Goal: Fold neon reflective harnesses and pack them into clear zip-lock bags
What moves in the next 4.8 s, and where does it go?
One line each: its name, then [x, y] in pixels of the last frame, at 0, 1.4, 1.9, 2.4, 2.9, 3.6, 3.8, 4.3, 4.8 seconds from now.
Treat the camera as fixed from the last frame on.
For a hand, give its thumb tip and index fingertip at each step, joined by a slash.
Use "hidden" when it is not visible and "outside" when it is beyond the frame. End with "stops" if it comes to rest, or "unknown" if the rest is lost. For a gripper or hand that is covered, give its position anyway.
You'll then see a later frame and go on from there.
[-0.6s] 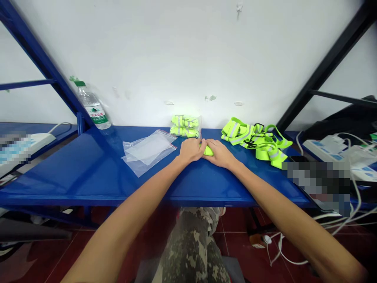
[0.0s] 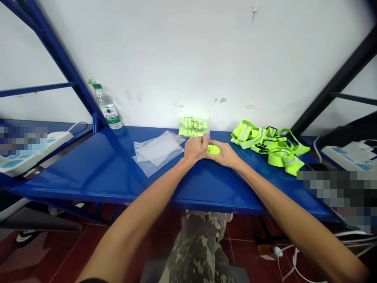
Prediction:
folded neon reflective harness: [213, 149] [214, 140] [217, 142] [216, 144] [212, 146] stops
clear zip-lock bag: [161, 148] [170, 139] [181, 138] [181, 136] [185, 131] [182, 137] [182, 136] [185, 133] [185, 139]
left hand: [206, 135]/[204, 145] [192, 139]/[190, 129] [201, 141]/[201, 129] [204, 141]/[205, 130] [201, 137]/[203, 127] [202, 140]/[203, 134] [202, 141]/[203, 133] [203, 143]/[208, 132] [204, 143]/[204, 131]
right hand: [204, 157]/[204, 144] [212, 141]/[214, 141] [216, 140]/[217, 143] [215, 142]/[214, 132] [211, 148]/[207, 140] stops

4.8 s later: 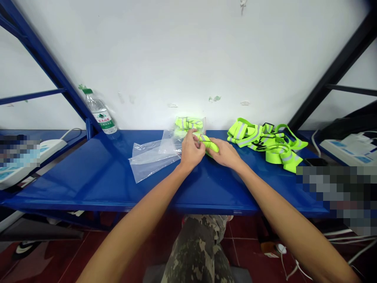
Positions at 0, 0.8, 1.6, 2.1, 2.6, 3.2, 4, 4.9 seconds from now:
folded neon reflective harness: [209, 145] [209, 148] [217, 147] [214, 146] [213, 144] [206, 144] stops
clear zip-lock bag: [178, 141] [181, 133] [193, 125] [196, 130] [199, 132] [198, 137] [202, 139] [204, 142]
left hand: [200, 144]/[199, 132] [200, 142]/[204, 133] [209, 149]/[212, 141] [219, 155]/[215, 145] [219, 158]/[217, 147] [207, 148]/[204, 136] stops
right hand: [207, 149]/[206, 141] [206, 150]/[204, 146] [211, 140]/[215, 140] [210, 142]/[216, 137] [209, 143]/[216, 141] [210, 148]/[210, 141] [210, 145]/[212, 141] [209, 145]/[212, 147]

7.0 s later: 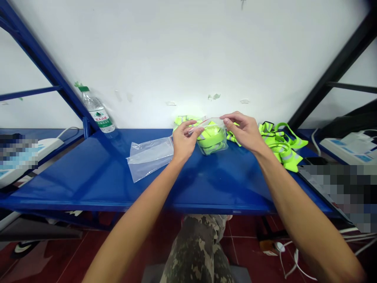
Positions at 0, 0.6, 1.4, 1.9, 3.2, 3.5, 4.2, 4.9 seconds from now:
folded neon reflective harness: [211, 138] [214, 137] [205, 137] [203, 139] [206, 144] [207, 145] [212, 147] [213, 147]
clear zip-lock bag: [211, 136] [214, 135] [205, 136] [203, 138] [206, 142] [207, 143] [212, 145] [214, 144]
left hand: [205, 129]/[198, 123] [205, 120]/[199, 124] [200, 113]/[195, 116] [199, 114]/[195, 117] [210, 121]/[208, 122] [212, 122]/[210, 123] [215, 121]/[215, 124] [216, 123]/[213, 124]
right hand: [223, 122]/[221, 123] [229, 110]/[227, 119] [223, 117]/[222, 120] [219, 122]/[219, 125] [216, 125]/[216, 126] [216, 126]/[215, 126] [220, 127]/[219, 128] [222, 127]/[221, 125]

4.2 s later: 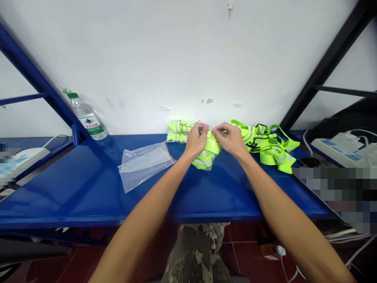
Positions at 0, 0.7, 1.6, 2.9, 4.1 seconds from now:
left hand: [208, 126]/[209, 128] [210, 127]/[206, 128] [205, 130]/[198, 123] [204, 128]/[199, 123] [196, 125]/[194, 119]
right hand: [214, 131]/[213, 132] [216, 131]/[215, 129] [215, 132]/[219, 124] [216, 132]/[218, 121] [218, 133]/[216, 133]

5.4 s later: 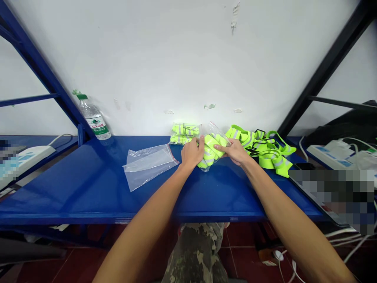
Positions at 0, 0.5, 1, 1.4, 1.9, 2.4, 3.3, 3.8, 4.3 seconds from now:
folded neon reflective harness: [211, 150] [210, 156] [219, 138] [209, 137] stops
clear zip-lock bag: [211, 148] [211, 155] [219, 138] [209, 137] stops
neon reflective harness with black buckles: [246, 140] [246, 140] [246, 140] [246, 140] [248, 135] [243, 135] [210, 132] [214, 137] [221, 143]
left hand: [204, 136]/[202, 145] [202, 140]/[200, 149] [206, 152]/[208, 142] [205, 150]/[204, 141] [203, 152]/[205, 144] [215, 154]/[219, 138] [194, 135]/[190, 126] [203, 132]/[201, 132] [210, 144]/[207, 136]
right hand: [214, 148]/[214, 144] [213, 155]/[214, 145] [222, 138]/[226, 130] [216, 141]/[216, 139] [230, 144]/[228, 138] [230, 150]/[226, 148] [220, 153]/[217, 144] [215, 153]/[219, 141] [222, 148]/[224, 143]

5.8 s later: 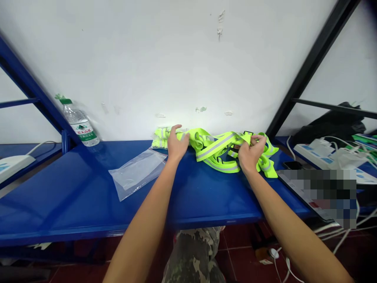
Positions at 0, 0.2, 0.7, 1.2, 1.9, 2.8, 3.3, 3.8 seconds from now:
neon reflective harness with black buckles: [218, 149] [219, 147] [217, 155] [210, 155] [216, 157] [215, 156] [219, 152] [217, 151]
left hand: [188, 136]/[182, 126] [192, 149]/[191, 132] [197, 149]/[186, 131] [185, 142]/[175, 125] [195, 151]/[192, 134] [188, 142]/[182, 130] [198, 139]/[181, 124] [190, 140]/[186, 120]
right hand: [244, 140]/[251, 134] [250, 139]/[252, 135] [225, 144]/[222, 141] [220, 160]/[216, 155] [222, 157]/[215, 151] [231, 126]/[226, 119] unknown

